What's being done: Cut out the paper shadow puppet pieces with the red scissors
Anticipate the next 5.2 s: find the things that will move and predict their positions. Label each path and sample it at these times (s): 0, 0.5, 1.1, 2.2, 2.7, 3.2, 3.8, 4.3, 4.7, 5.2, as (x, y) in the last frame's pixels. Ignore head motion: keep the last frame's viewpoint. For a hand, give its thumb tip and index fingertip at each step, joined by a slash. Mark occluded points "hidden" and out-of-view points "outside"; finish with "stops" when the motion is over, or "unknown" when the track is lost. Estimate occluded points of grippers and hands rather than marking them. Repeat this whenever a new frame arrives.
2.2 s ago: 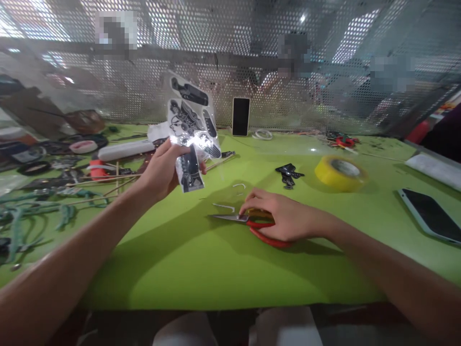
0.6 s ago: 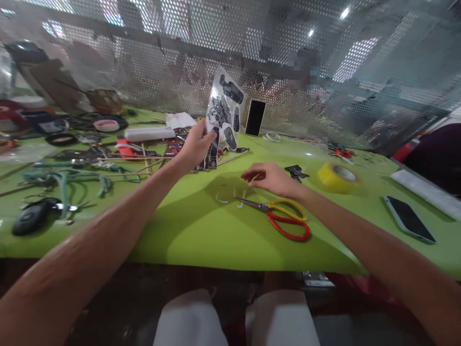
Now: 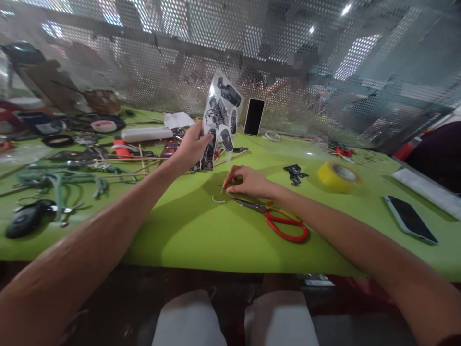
black-and-white shadow puppet sheet: (218, 117) (219, 121) (214, 122) (211, 122) hidden hidden (223, 118) (234, 121) (243, 120) (244, 118)
red and yellow handled scissors: (268, 211) (268, 211) (268, 211) (268, 211) (268, 211) (268, 211) (266, 209) (284, 187) stops
thin white paper scraps: (224, 198) (220, 199) (214, 210) hidden hidden hidden hidden hidden hidden hidden
left hand: (213, 136)/(209, 133) (216, 138)/(211, 137) (211, 134)/(208, 131) (212, 127)/(211, 126) unknown
right hand: (228, 189)/(224, 189) (217, 194)/(216, 192) (202, 202)/(198, 204) unknown

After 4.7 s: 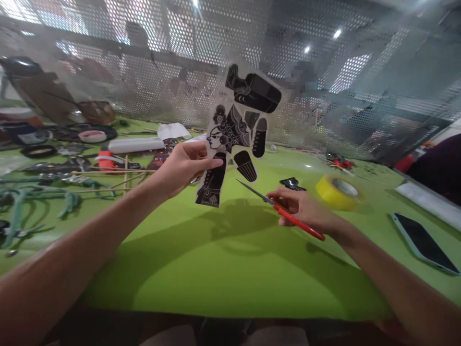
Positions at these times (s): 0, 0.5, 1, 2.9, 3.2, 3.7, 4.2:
black-and-white shadow puppet sheet: (232, 132) (233, 130) (233, 128) hidden (222, 152) (225, 152) (230, 155)
red and yellow handled scissors: (277, 206) (280, 207) (279, 207) (262, 218) stops
right hand: (270, 225)/(261, 202) (271, 224)/(261, 203) (270, 220)/(263, 209) (267, 222)/(255, 208) (272, 194)/(269, 208) (280, 202)/(292, 229) (279, 206)/(298, 231)

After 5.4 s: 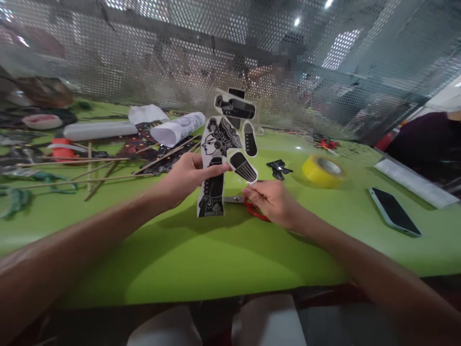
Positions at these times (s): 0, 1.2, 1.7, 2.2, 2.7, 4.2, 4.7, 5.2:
black-and-white shadow puppet sheet: (224, 144) (195, 113) (192, 121) (198, 118) (202, 136) (221, 119) (194, 93) (222, 116)
red and yellow handled scissors: (248, 202) (248, 202) (248, 202) (248, 202) (247, 203) (266, 190) stops
left hand: (233, 168)/(224, 176) (197, 137)/(194, 144) (202, 143)/(200, 153) (207, 148)/(200, 157) (207, 152)/(203, 159) (206, 124)/(203, 143) (185, 112)/(185, 137) (211, 135)/(191, 157)
right hand: (239, 191)/(252, 207) (240, 223)/(235, 232) outside/(228, 320) (269, 324)/(237, 325) (266, 203)/(250, 192) (250, 207)/(250, 185) (248, 205)/(250, 188) (248, 203)/(249, 185)

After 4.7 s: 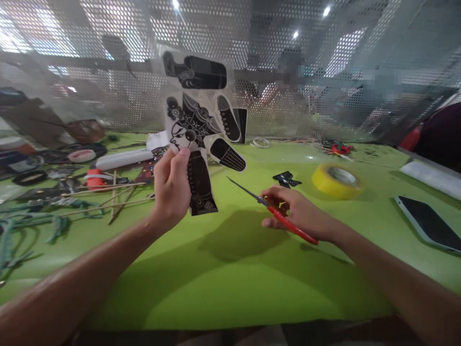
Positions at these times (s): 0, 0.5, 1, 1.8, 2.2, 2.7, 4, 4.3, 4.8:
black-and-white shadow puppet sheet: (196, 125) (222, 142) (220, 139) (220, 135) (221, 142) (224, 140) (227, 149) (225, 145) (236, 158)
left hand: (189, 142)/(190, 163) (213, 160)/(196, 181) (214, 157)/(199, 179) (218, 156)/(198, 180) (224, 164)/(213, 185) (229, 163)/(212, 184) (232, 168)/(218, 195) (231, 168)/(219, 201) (247, 178)/(220, 214)
right hand: (253, 224)/(256, 203) (254, 222)/(255, 201) (255, 225)/(253, 206) (256, 221)/(261, 214) (254, 219)/(258, 208) (260, 221)/(258, 203) (256, 217)/(259, 210) stops

